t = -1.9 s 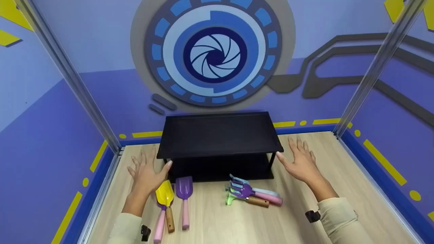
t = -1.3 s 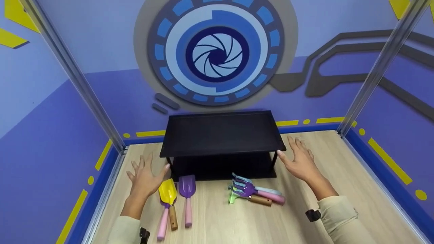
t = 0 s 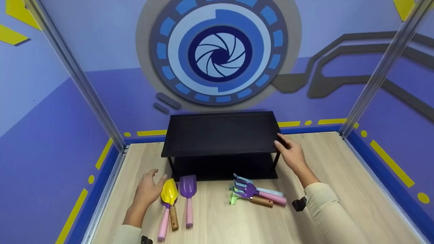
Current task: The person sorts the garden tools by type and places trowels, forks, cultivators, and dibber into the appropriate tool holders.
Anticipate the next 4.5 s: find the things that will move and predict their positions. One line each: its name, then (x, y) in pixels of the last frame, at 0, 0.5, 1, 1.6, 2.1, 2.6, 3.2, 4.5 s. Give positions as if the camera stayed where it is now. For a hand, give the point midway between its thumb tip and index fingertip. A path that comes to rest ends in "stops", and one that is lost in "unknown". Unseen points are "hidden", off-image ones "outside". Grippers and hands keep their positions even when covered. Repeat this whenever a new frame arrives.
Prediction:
yellow trowel with wooden handle: (172, 203) (172, 202) (171, 203) (171, 201) (173, 202) (174, 201) (174, 201) (164, 191)
left hand: (164, 175) (167, 188) (171, 203) (175, 207) (179, 210) (178, 209) (176, 210) (170, 199)

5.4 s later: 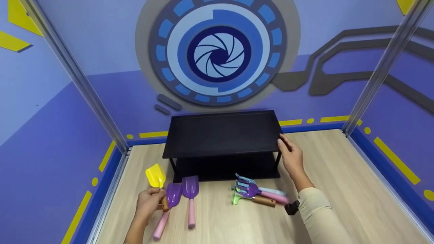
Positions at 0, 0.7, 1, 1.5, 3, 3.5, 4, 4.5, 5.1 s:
yellow trowel with wooden handle: (161, 187) (159, 179) (157, 176) (159, 169) (186, 144) (191, 142) (193, 139) (194, 137) (195, 134)
left hand: (167, 192) (166, 186) (164, 182) (166, 175) (192, 150) (195, 151) (197, 145) (197, 143) (198, 142)

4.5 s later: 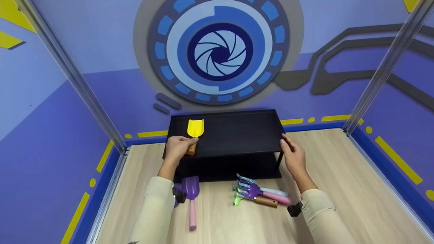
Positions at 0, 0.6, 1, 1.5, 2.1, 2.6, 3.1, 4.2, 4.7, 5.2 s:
left hand: (198, 144) (199, 142) (200, 141) (199, 140) (199, 140) (199, 139) (196, 139) (187, 158) (191, 178) (194, 194)

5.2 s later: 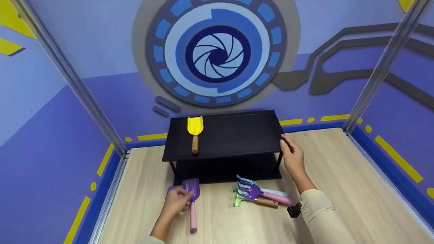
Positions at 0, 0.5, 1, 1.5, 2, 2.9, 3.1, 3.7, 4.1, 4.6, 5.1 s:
purple trowel with pink handle: (193, 203) (193, 202) (193, 203) (192, 202) (193, 201) (199, 196) (198, 194) (200, 190) (207, 177) (216, 162) (221, 151)
left hand: (194, 196) (196, 205) (195, 211) (195, 209) (197, 207) (202, 202) (202, 200) (202, 196) (207, 185) (219, 168) (227, 157)

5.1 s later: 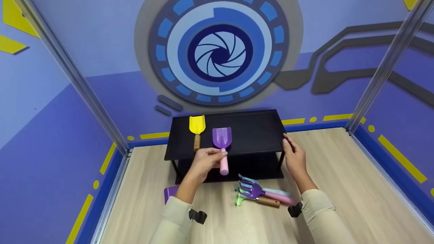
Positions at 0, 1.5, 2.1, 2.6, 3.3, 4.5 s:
purple trowel with pink handle: (223, 150) (224, 136) (224, 133) stops
left hand: (228, 156) (228, 140) (227, 136) (227, 134) (226, 134) (223, 135)

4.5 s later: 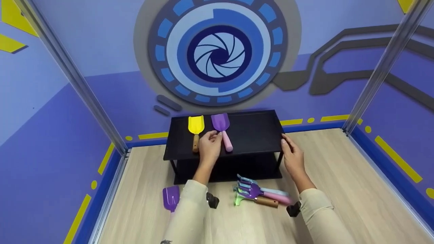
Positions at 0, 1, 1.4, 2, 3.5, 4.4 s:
left hand: (222, 135) (217, 169) (202, 186) (183, 196) (172, 213) (179, 216)

